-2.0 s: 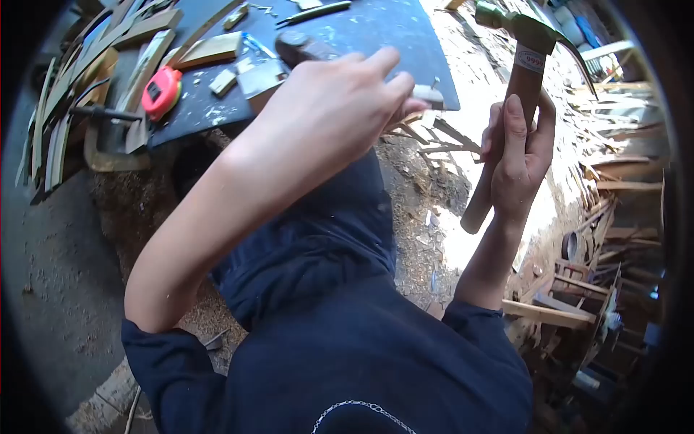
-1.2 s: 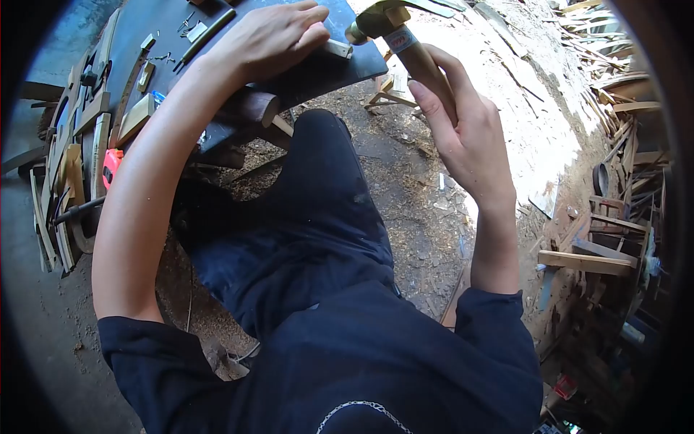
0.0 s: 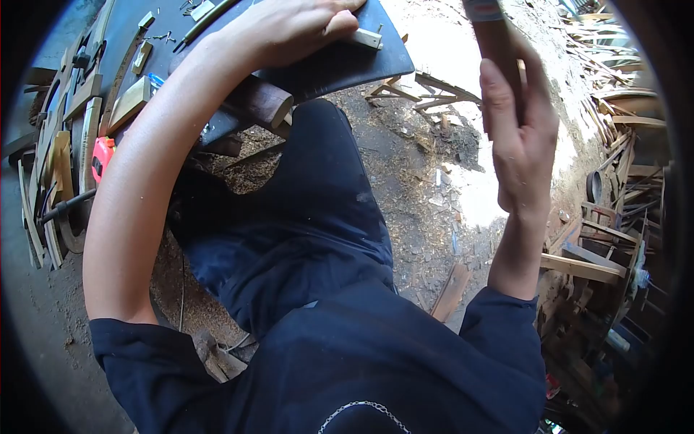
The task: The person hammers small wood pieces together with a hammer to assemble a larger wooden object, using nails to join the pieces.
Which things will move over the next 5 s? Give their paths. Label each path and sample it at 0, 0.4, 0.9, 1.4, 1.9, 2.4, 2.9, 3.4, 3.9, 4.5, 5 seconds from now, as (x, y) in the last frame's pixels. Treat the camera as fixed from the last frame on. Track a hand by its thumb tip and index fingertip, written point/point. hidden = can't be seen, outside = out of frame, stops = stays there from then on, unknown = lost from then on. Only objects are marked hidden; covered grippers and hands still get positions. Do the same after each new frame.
claw hammer with wooden handle: (501, 60) (481, 56) (457, 55) (489, 40) (451, 56) (481, 84) (478, 93) (458, 94) (461, 76) (548, 71) (536, 77)
grey weathered wooden slat: (360, 37) (358, 38) (358, 40) (358, 43) (358, 38) (346, 53) (349, 33) (375, 28) (379, 44) stops
left hand: (344, 29)/(354, 5) (344, 15)/outside (341, 17)/outside (340, 23)/outside (350, 21)/(354, 8) (363, 78)/(374, 11) (366, 44)/outside (391, 55)/(351, 27) (385, 69)/(358, 29) stops
right hand: (485, 70)/(485, 30) (467, 69)/(470, 31) (457, 73)/(458, 35) (476, 60)/(485, 11) (449, 81)/(451, 44) (476, 94)/(481, 67) (471, 101)/(477, 77) (447, 107)/(459, 75) (458, 78)/(464, 43) (544, 65)/(540, 33) (529, 67)/(534, 37)

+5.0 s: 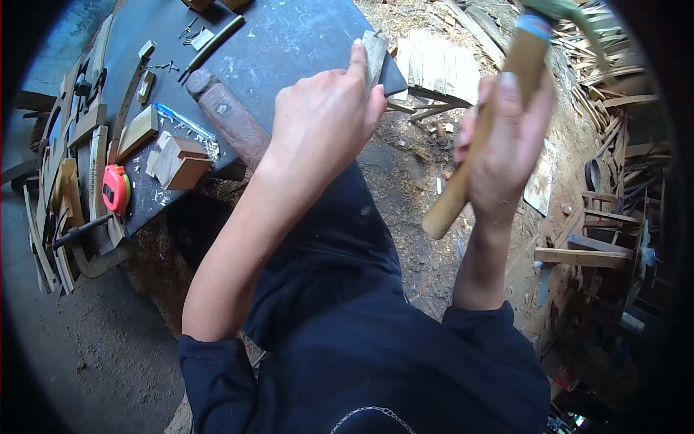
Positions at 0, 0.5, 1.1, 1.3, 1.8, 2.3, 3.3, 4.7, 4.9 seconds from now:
claw hammer with wooden handle: (516, 85) (463, 83) (468, 84) (550, 89) (498, 89) (442, 84) (474, 106) (236, 176) (206, 187)
grey weathered wooden slat: (372, 65) (372, 66) (370, 66) (370, 66) (371, 67) (370, 68) (157, 164) (141, 197) (142, 197)
left hand: (379, 91)/(354, 50) (376, 92)/(353, 51) (376, 94)/(353, 51) (375, 93)/(353, 51) (374, 93)/(351, 51) (375, 94)/(352, 52) (85, 171)/(223, 101) (152, 218)/(131, 186) (153, 216)/(132, 186)
right hand: (508, 77)/(513, 46) (449, 82)/(456, 50) (469, 84)/(473, 52) (558, 79)/(542, 54) (474, 81)/(473, 60) (446, 82)/(455, 46) (477, 110)/(462, 74) (237, 205)/(230, 139) (210, 219)/(191, 149)

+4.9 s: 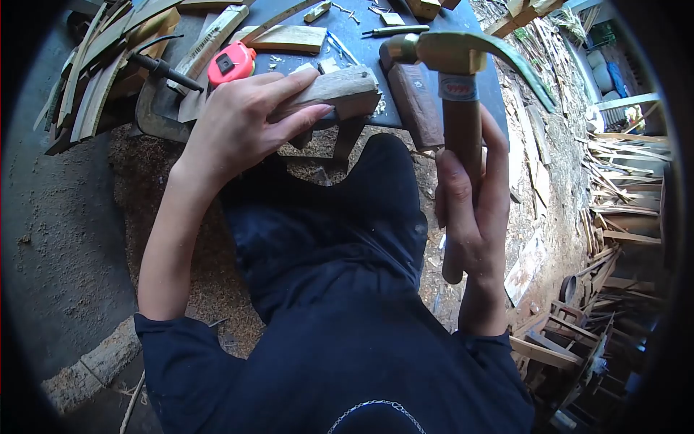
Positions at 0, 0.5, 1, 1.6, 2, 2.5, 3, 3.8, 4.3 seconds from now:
claw hammer with wooden handle: (462, 136) (591, 190) (596, 140) (560, 102) (601, 95) (538, 87) (444, 120) (502, 147) (500, 111)
grey weathered wooden slat: (320, 90) (316, 94) (316, 95) (318, 93) (316, 94) (316, 95) (320, 95) (324, 93) (281, 119)
square brown wooden block: (355, 105) (355, 106) (355, 106) (356, 106) (356, 106) (356, 108) (357, 108) (356, 101) (340, 62)
left hand: (319, 115)/(313, 74) (318, 115)/(316, 69) (318, 116)/(313, 72) (316, 116)/(312, 72) (317, 116)/(313, 72) (317, 117)/(312, 73) (320, 121)/(313, 75) (348, 114)/(323, 77) (306, 58)/(315, 76)
right hand: (447, 156)/(462, 105) (598, 197)/(581, 129) (584, 159)/(572, 108) (530, 128)/(521, 96) (572, 105)/(540, 76) (505, 95)/(496, 56) (437, 125)/(435, 87) (496, 146)/(493, 129) (484, 115)/(497, 91)

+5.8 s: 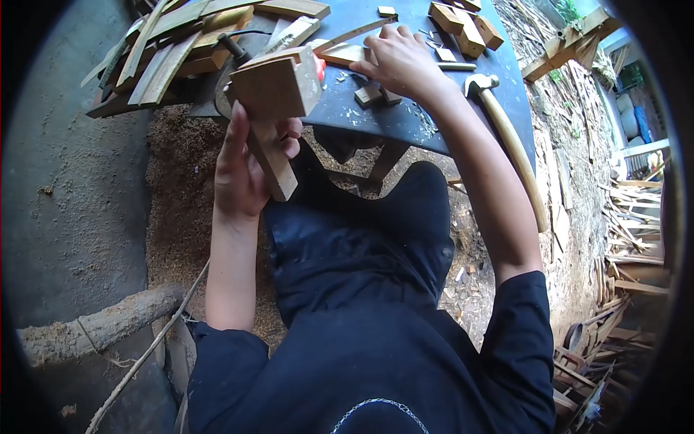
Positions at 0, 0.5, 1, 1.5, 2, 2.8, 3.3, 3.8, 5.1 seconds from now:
grey weathered wooden slat: (268, 146) (297, 117) (345, 86) (337, 94) (329, 90) (335, 89) (346, 108) (348, 109) (384, 114)
square brown wooden block: (275, 85) (326, 60) (382, 51) (365, 54) (355, 54) (368, 61) (378, 58) (379, 58) (337, 87)
pale yellow wooden slat: (343, 55) (391, 63) (413, 88) (398, 85) (392, 85) (400, 89) (406, 87) (407, 88) (393, 71)
left hand: (218, 106)/(274, 82) (298, 75)/(305, 55) (351, 68)/(351, 30) (361, 78)/(351, 35) (386, 92)/(345, 16) (385, 100)/(372, 26) (393, 86)/(391, 42) (402, 92)/(390, 48) (362, 83)/(352, 64)
right hand: (356, 64)/(374, 45) (415, 70)/(436, 73) (414, 116)/(416, 95) (401, 113)/(403, 91) (398, 114)/(401, 88) (400, 118)/(401, 89) (402, 117)/(404, 91) (402, 116)/(405, 91) (386, 134)/(360, 60)

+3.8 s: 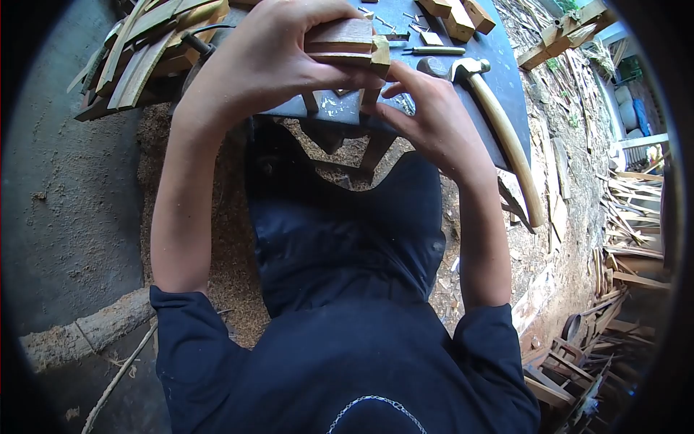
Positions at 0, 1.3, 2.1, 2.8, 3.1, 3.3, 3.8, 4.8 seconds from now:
grey weathered wooden slat: (309, 100) (350, 102) (345, 103) (347, 107) (355, 104) (369, 100) (364, 96) (352, 102)
square brown wooden block: (340, 41) (301, 76) (307, 88) (308, 93) stops
pale yellow wooden slat: (375, 72) (357, 54) (346, 70) (348, 73) (353, 72) (370, 72) (365, 70) (360, 74)
small metal nail: hidden hidden hidden hidden hidden hidden (382, 20) (319, 67)
left hand: (368, 76)/(354, 30) (325, 70)/(317, 50) (331, 98)/(318, 62) stops
right hand: (376, 104)/(379, 76) (358, 124)/(318, 46) (343, 124)/(326, 68) (351, 95)/(320, 74) (358, 90)/(332, 69) (391, 1)/outside (385, 20)/(395, 19) (335, 73)/(339, 65)

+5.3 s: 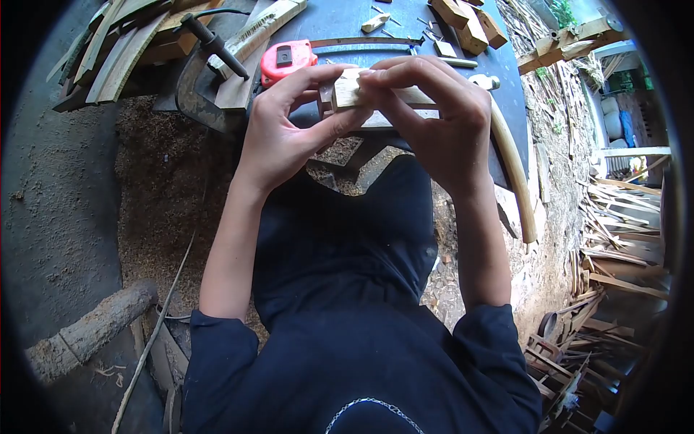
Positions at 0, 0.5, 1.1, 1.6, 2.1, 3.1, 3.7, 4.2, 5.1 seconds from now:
claw hammer with wooden handle: (506, 141) (506, 141) (506, 141) (506, 141) (506, 141) (504, 135) (533, 127) (497, 110) (491, 109)
grey weathered wooden slat: (380, 119) (378, 120) (397, 118) stops
square brown wooden block: (326, 100) (327, 96) (355, 118) stops
pale yellow wooden slat: (395, 91) (398, 93) (409, 93) stops
left hand: (356, 117)/(345, 68) (360, 99)/(353, 68) (361, 96)/(356, 71) (362, 91)/(357, 73) (360, 88)/(356, 72) (361, 92)/(357, 79) (357, 94)/(351, 81) (359, 90)/(352, 80) (360, 89)/(355, 80)
right hand: (372, 88)/(381, 82) (371, 93)/(379, 83) (377, 96)/(382, 84) (379, 100)/(383, 84) (379, 100)/(382, 84) (501, 144)/(515, 137) (529, 153)/(539, 117) (490, 146)/(498, 88) (497, 144)/(500, 85)

